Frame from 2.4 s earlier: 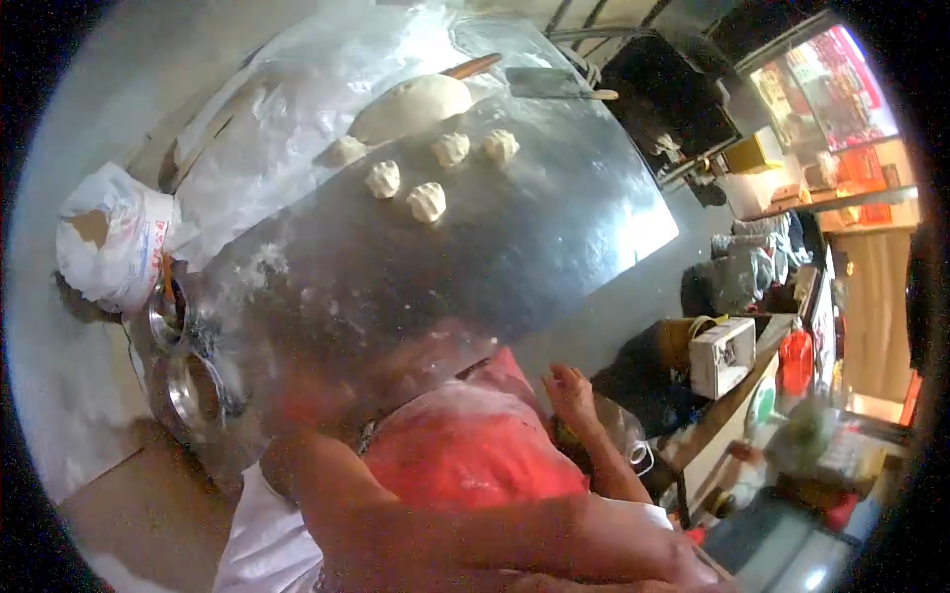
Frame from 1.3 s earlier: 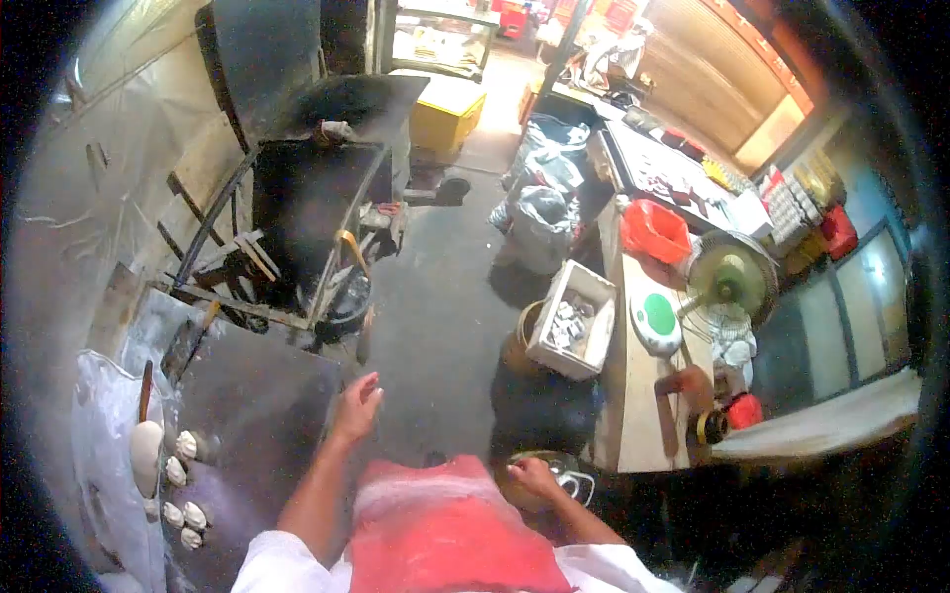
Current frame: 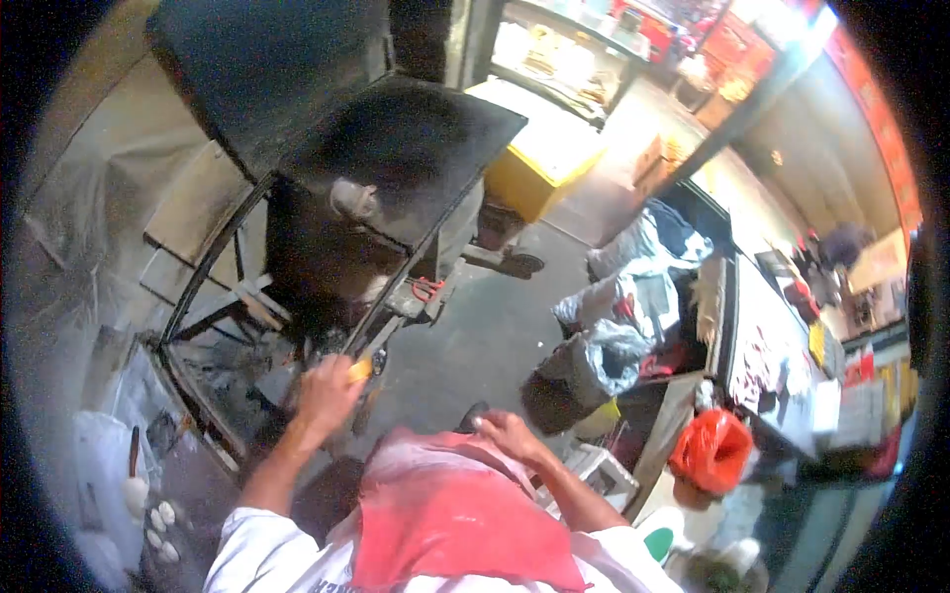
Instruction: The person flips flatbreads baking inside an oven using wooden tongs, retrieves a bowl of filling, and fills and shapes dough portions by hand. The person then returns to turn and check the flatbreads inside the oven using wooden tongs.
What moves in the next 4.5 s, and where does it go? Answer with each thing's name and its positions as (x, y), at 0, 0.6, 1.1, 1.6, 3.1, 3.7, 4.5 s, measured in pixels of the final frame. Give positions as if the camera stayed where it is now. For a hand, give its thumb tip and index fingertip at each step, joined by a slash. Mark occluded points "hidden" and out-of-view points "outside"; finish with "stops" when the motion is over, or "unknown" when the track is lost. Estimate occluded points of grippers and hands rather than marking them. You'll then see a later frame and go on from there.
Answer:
wooden tongs: (358, 371) (436, 215) (394, 249) (366, 227) (396, 205) (456, 136) (432, 158)
black metal oven lid: (401, 153) (401, 153) (401, 167) (358, 204) (279, 279) stops
left hand: (362, 383)/(350, 376) (365, 256)/(366, 248) (368, 194)/(362, 192) (310, 251)/(305, 254) (247, 339)/(246, 341) (396, 359)/(398, 361) (450, 414)/(456, 410)
right hand: (476, 424)/(477, 419) (430, 289)/(449, 281) (400, 312)/(430, 309) (386, 297)/(414, 284) (437, 253)/(450, 243) (487, 155)/(488, 144) (466, 160)/(465, 171)

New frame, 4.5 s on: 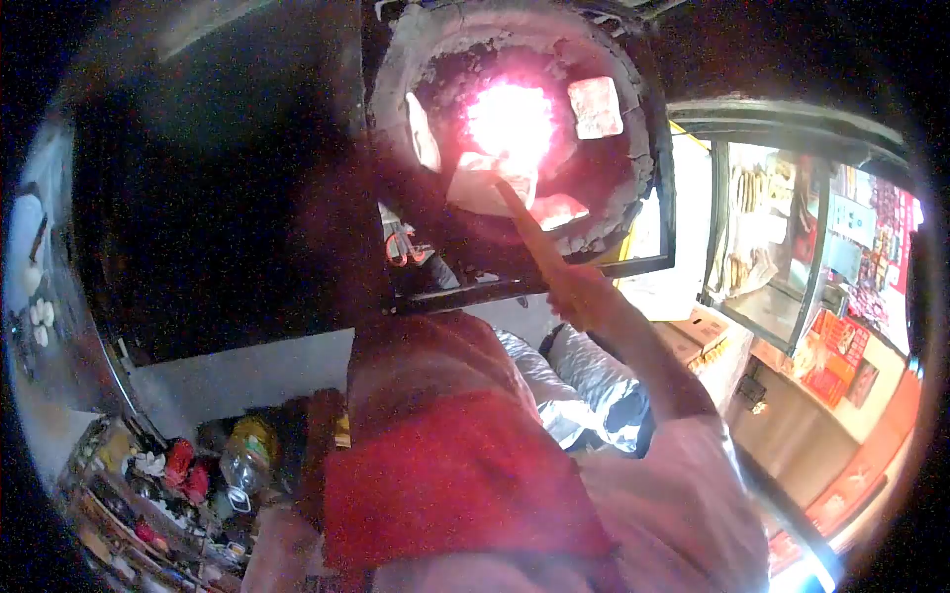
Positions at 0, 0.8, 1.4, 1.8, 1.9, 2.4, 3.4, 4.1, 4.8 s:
wooden tongs: (531, 237) (612, 66) (575, 39) (664, 122) (663, 196) (564, 385) (511, 391) (609, 346) (624, 305)
black metal oven lid: (223, 185) (223, 185) (223, 185) (223, 185) (223, 185) (252, 189) (483, 161) (534, 158) (467, 167)
rectangular flatbread: (491, 184) (569, 58) (541, 47) stops
left hand: (320, 392)/(327, 394) (315, 410)/(323, 403) (318, 411)/(334, 403) (220, 392)/(228, 383) (180, 375)/(186, 367) (113, 283)/(120, 275) (252, 168)/(271, 168) (377, 175)/(350, 150) (339, 199)/(334, 197)
right hand: (560, 280)/(547, 273) (640, 70)/(646, 57) (611, 51)/(611, 30) (671, 172)/(699, 148) (661, 248)/(687, 226) (554, 422)/(570, 423) (509, 423)/(505, 425) (590, 374)/(590, 373) (589, 347)/(602, 337)

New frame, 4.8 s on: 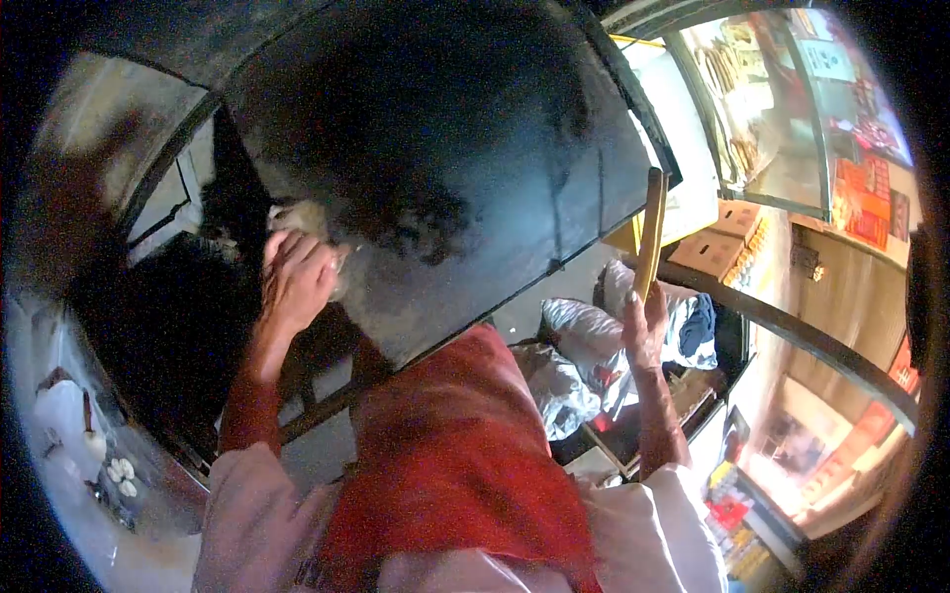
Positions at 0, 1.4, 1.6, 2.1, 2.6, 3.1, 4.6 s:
wooden tongs: (649, 237) (589, 183) (562, 205) (525, 255) (617, 367) (584, 360) (323, 371)
black metal oven lid: (438, 170) (256, 267) (258, 266) (259, 276) (290, 244) (476, 124) (354, 308)
rectangular flatbread: hidden (536, 178) (503, 190) (476, 198) (476, 198) hidden hidden
left hand: (330, 260)/(324, 260) (178, 378)/(167, 371) (174, 376)/(165, 369) (164, 371)/(161, 364) (166, 362)/(181, 358) (272, 223)/(284, 225) (413, 476)/(408, 472)
right hand: (631, 294)/(641, 277) (640, 190)/(630, 168) (615, 222)/(605, 193) (569, 293)/(590, 246) (604, 399)/(619, 397) (588, 390)/(579, 387) (357, 428)/(348, 405)

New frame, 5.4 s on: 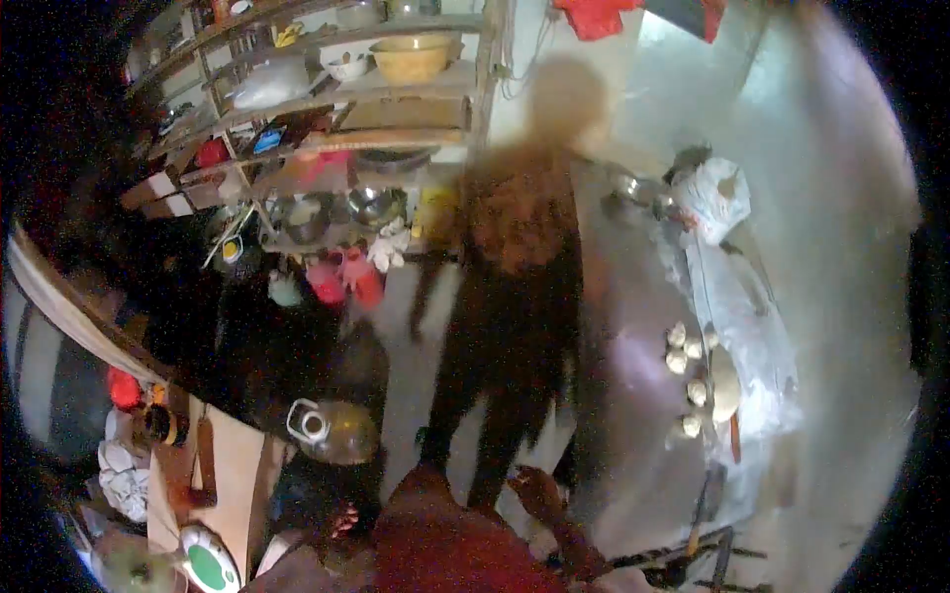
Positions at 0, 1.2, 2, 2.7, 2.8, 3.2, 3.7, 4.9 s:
yellow bowl of filling: (411, 58) (424, 43) (510, 204) (567, 186) (586, 210) stops
small dough ball: (675, 360) (675, 360) (675, 360) (675, 360) (675, 360) (543, 289) hidden (559, 222)
left hand: (347, 498)/(351, 503) (399, 53)/(411, 59) (452, 211)/(461, 204) (527, 146)/(533, 150) (541, 143)/(546, 145) (560, 149)/(578, 165) (560, 120)/(569, 149) (561, 121)/(568, 146)
right hand: (511, 484)/(520, 468) (527, 375)/(525, 379) (465, 371)/(470, 375) (550, 281)/(580, 280) (573, 273)/(604, 269) (571, 179)/(577, 191) (551, 129)/(561, 134) (522, 136)/(539, 130)

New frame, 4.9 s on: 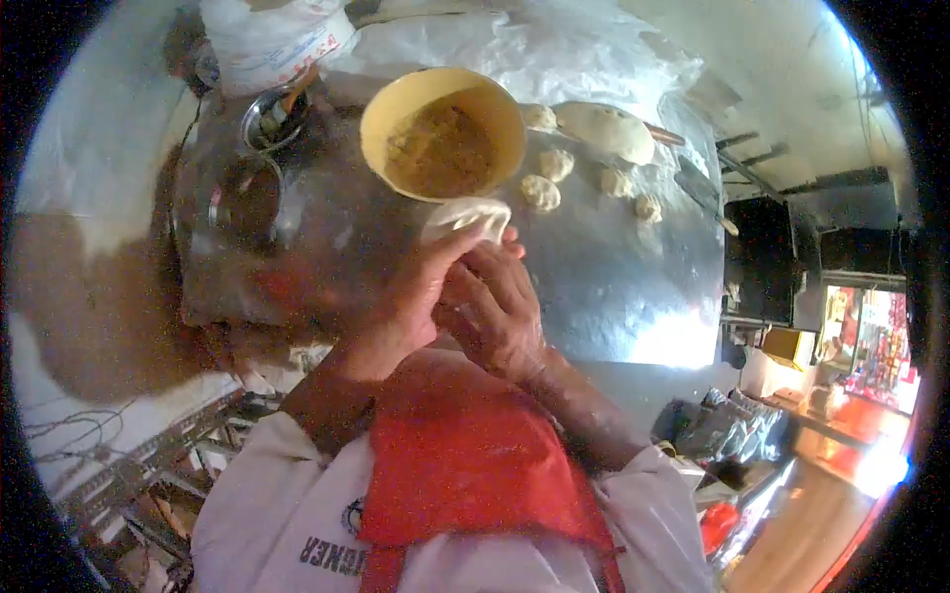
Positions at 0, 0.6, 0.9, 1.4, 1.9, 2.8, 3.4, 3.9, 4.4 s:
small dough ball: (468, 222) (397, 127) (404, 102) (401, 176) (418, 161) (448, 165) (460, 175) (467, 165) (481, 189)
left hand: (464, 217)/(489, 214) (387, 146)/(383, 114) (396, 117)/(400, 85) (397, 186)/(385, 151) (415, 157)/(407, 142) (438, 145)/(456, 139) (469, 167)/(468, 155) (456, 156)/(474, 158) (493, 160)/(499, 161)
right hand: (459, 296)/(455, 261) (469, 168)/(464, 163) (458, 199)/(462, 196) (435, 216)/(434, 208) (456, 232)/(445, 223) (476, 184)/(478, 154) (497, 190)/(499, 161) (478, 204)/(466, 172) (497, 147)/(507, 130)

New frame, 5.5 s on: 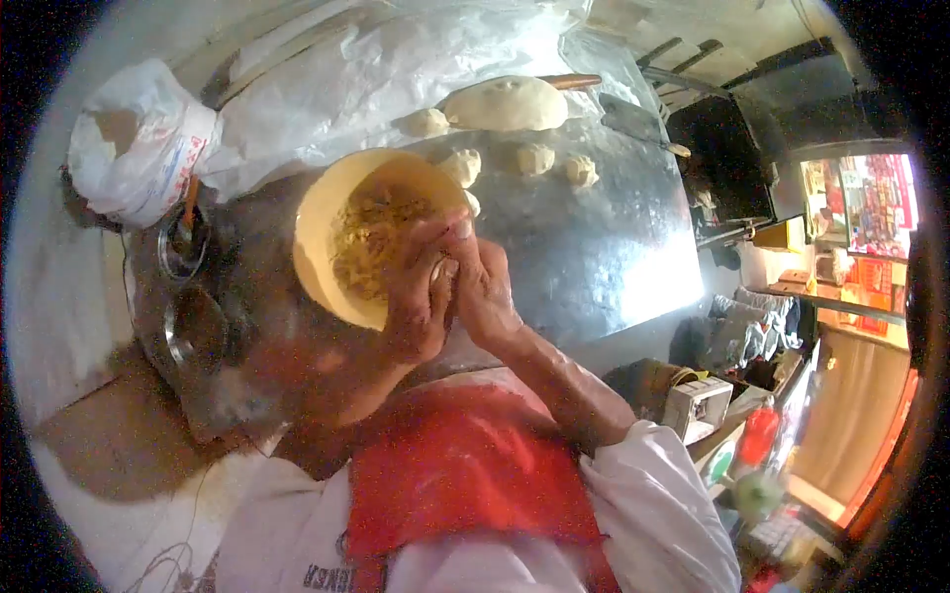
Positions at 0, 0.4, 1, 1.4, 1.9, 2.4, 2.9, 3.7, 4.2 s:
small dough ball: (442, 271) (625, 117) (599, 148) stops
small dough ball: (580, 170) (580, 170) (525, 187) (449, 229) (385, 283) (396, 310) (249, 286) (301, 242) (299, 233)
left hand: (451, 258)/(462, 232) (538, 256)/(542, 211) (510, 194)/(496, 160) (413, 235)/(424, 210) (313, 277)/(333, 257) (379, 337)/(400, 256) (260, 291)/(258, 273) (306, 246)/(280, 229) (304, 239)/(282, 215)
right hand: (460, 218)/(425, 246) (606, 121)/(630, 99) (538, 166)/(535, 157) (451, 223)/(453, 208) (383, 292)/(393, 269) (399, 238)/(396, 207) (343, 248)/(326, 249) (340, 285)/(328, 274) (382, 302)/(388, 292)

